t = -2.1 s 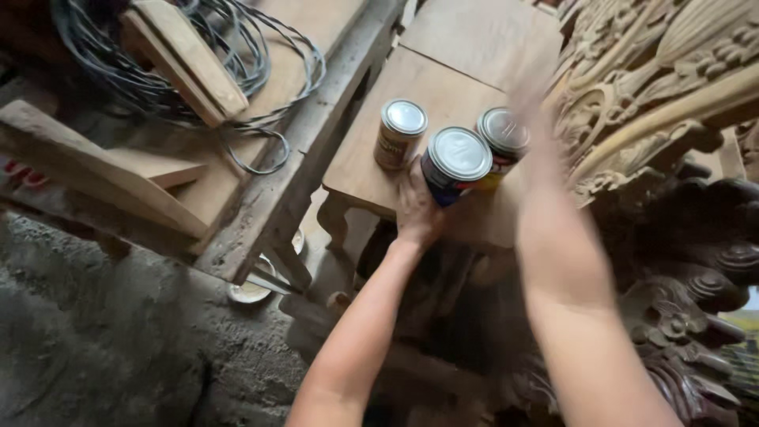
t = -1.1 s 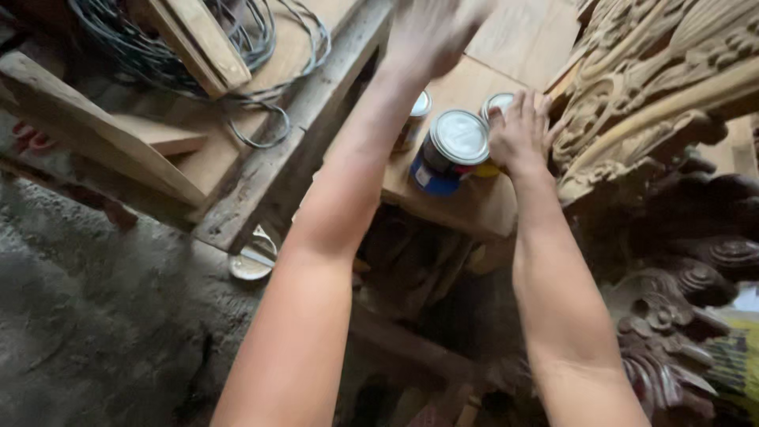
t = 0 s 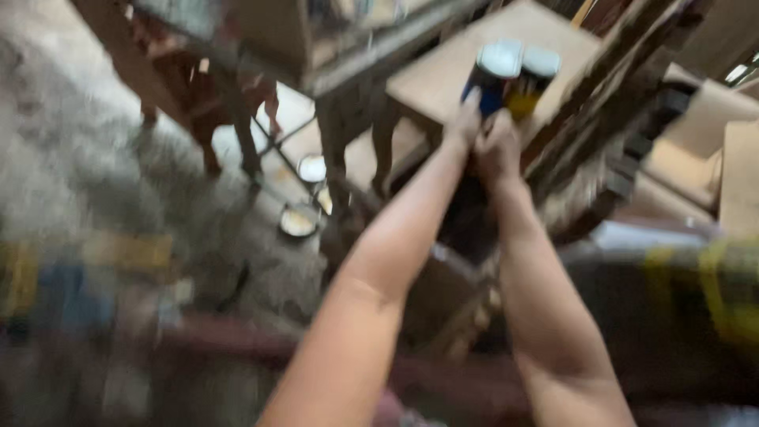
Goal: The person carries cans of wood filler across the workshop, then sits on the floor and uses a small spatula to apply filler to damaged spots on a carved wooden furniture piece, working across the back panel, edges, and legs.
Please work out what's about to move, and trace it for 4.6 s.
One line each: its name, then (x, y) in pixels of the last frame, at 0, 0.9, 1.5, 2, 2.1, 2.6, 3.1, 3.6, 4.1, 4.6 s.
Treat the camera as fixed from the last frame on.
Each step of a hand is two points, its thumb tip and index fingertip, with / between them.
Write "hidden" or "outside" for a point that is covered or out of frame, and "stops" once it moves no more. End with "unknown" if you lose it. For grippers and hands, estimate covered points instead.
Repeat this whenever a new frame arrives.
small metal spatula: hidden outside outside outside outside outside (3, 296) outside outside outside
left hand: (483, 64)/(476, 86) outside outside outside outside (6, 331)/(12, 344) (5, 303)/(6, 327) outside outside outside
right hand: (470, 108)/(486, 110) outside (19, 381)/(13, 376) outside outside outside outside outside outside outside

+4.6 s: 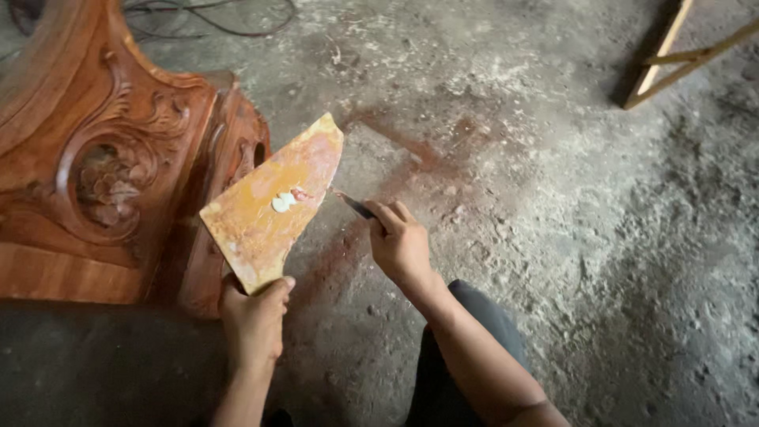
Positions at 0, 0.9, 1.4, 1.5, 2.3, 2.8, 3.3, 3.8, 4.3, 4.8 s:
triangular wooden mixing board: (274, 208) (320, 192) (312, 192) (313, 195) (311, 204) (312, 194) (320, 190) (322, 190) (325, 196) (333, 191)
small metal spatula: (358, 208) (364, 197) (339, 213) (357, 203) (337, 218) (342, 214) (363, 199) (346, 209) (351, 213) (366, 206)
left hand: (292, 278)/(278, 266) (318, 264)/(296, 249) (309, 265)/(285, 252) (308, 265)/(284, 252) (307, 272)/(285, 258) (309, 265)/(283, 249) (319, 266)/(294, 249) (325, 267)/(296, 251) (326, 269)/(299, 255) (332, 269)/(304, 255)
right hand: (380, 221)/(369, 202) (377, 214)/(371, 198) (361, 224)/(351, 213) (373, 219)/(361, 206) (355, 226)/(346, 220) (365, 218)/(359, 210) (372, 215)/(363, 206) (372, 218)/(358, 198) (354, 220)/(348, 209) (378, 212)/(372, 198)

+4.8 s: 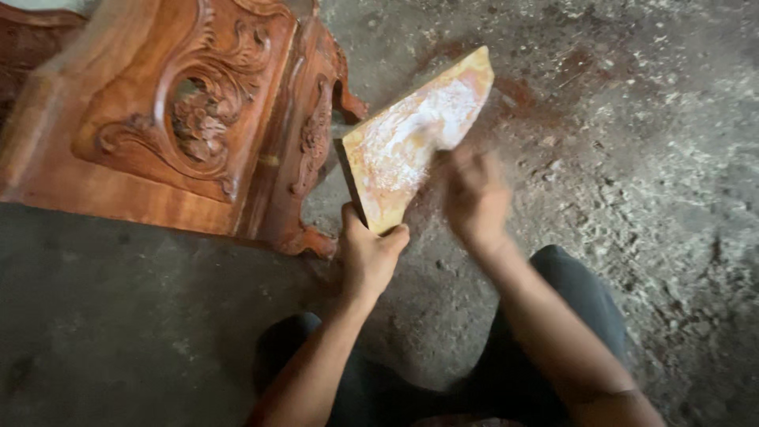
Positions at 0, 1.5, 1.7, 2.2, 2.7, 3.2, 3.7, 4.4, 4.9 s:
triangular wooden mixing board: (406, 138) (406, 137) (406, 133) (405, 140) (411, 136) (405, 139) (397, 147) stops
small metal spatula: (442, 155) (451, 149) (421, 159) (437, 151) (420, 182) (457, 151) (447, 156) (448, 155) (417, 173)
right hand: (457, 164)/(452, 147) (459, 159)/(443, 152) (451, 169)/(440, 153) (448, 173)/(430, 150) (446, 183)/(433, 174) (464, 164)/(461, 168) (467, 170)/(460, 160) (464, 169)/(450, 161) (453, 181)/(438, 174)

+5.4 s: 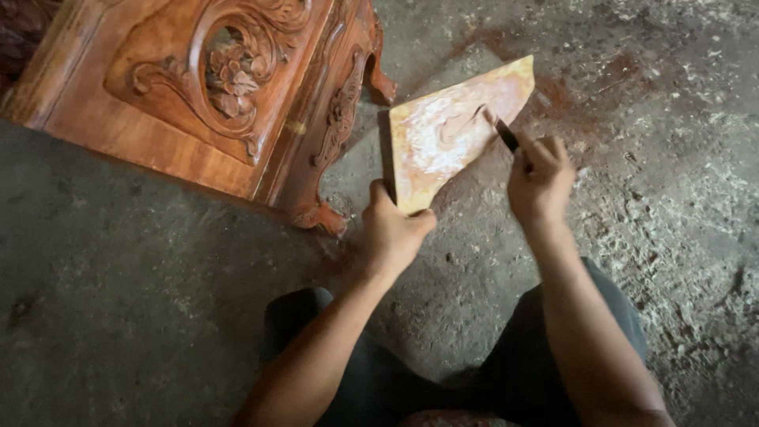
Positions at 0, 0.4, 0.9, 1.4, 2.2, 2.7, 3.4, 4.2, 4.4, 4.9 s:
triangular wooden mixing board: (447, 129) (467, 138) (454, 133) (455, 134) (460, 128) (455, 129) (455, 134) (437, 119) (428, 117) (433, 122)
small metal spatula: (505, 133) (495, 140) (481, 155) (471, 148) (463, 152) (479, 141) (465, 141) stops
left hand: (425, 209)/(394, 188) (442, 211)/(411, 190) (438, 208)/(410, 190) (433, 210)/(405, 190) (440, 205)/(411, 185) (434, 205)/(407, 186) (431, 216)/(402, 194) (419, 199)/(393, 178) stops
right hand: (512, 156)/(508, 138) (513, 161)/(503, 144) (492, 168)/(480, 149) (495, 170)/(489, 143) (488, 166)/(478, 144) (494, 160)/(483, 138) (474, 170)/(469, 145) (485, 150)/(482, 144) (495, 156)/(486, 147) (487, 156)/(484, 145)

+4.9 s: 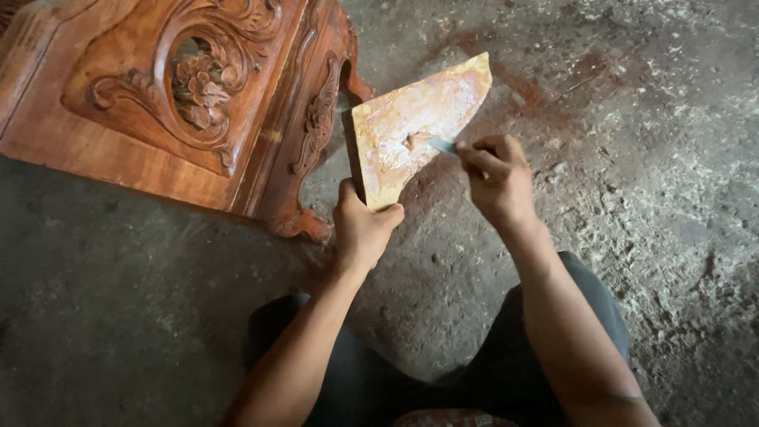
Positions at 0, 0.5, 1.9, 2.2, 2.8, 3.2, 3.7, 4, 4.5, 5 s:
triangular wooden mixing board: (410, 126) (411, 121) (423, 125) (424, 129) (425, 129) (440, 136) (426, 136) (426, 133) (414, 125) (401, 120)
small metal spatula: (442, 145) (451, 144) (444, 147) (488, 125) (493, 122) (488, 126) (416, 152) (441, 144) (443, 145) (441, 127)
left hand: (398, 203)/(373, 186) (401, 200)/(373, 181) (405, 205)/(381, 188) (407, 208)/(384, 190) (407, 210)/(381, 187) (411, 218)/(384, 195) (404, 213)/(377, 189) (400, 208)/(374, 186) (396, 202)/(372, 186) (401, 201)/(391, 194)
right hand: (464, 156)/(460, 146) (469, 166)/(451, 150) (466, 167)/(459, 152) (494, 145)/(487, 137) (498, 143)/(491, 132) (489, 142)/(482, 135) (446, 166)/(439, 144) (470, 158)/(463, 139) (460, 162)/(453, 148) (461, 151)/(458, 128)

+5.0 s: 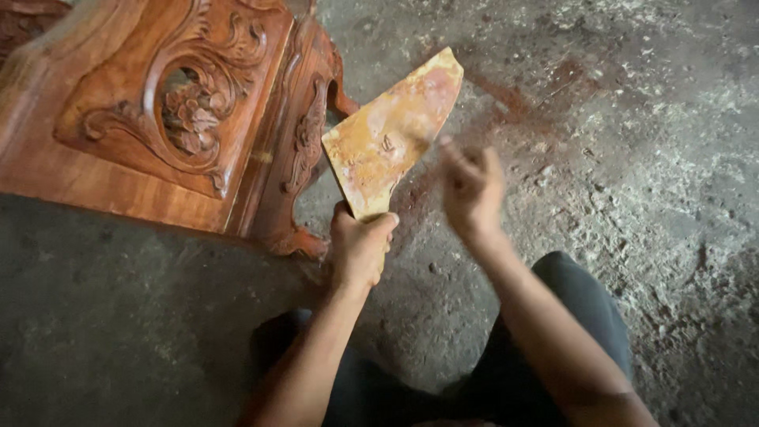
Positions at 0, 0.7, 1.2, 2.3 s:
triangular wooden mixing board: (388, 135) (385, 133) (371, 126) (384, 227)
small metal spatula: (427, 140) (435, 151) (443, 157) (394, 180)
left hand: (393, 214)/(382, 207) (393, 212)/(387, 203) (373, 208)/(357, 202) (391, 248)/(384, 257)
right hand: (449, 161)/(443, 140) (447, 170)/(449, 178) (465, 173)/(465, 167) (412, 186)/(406, 176)

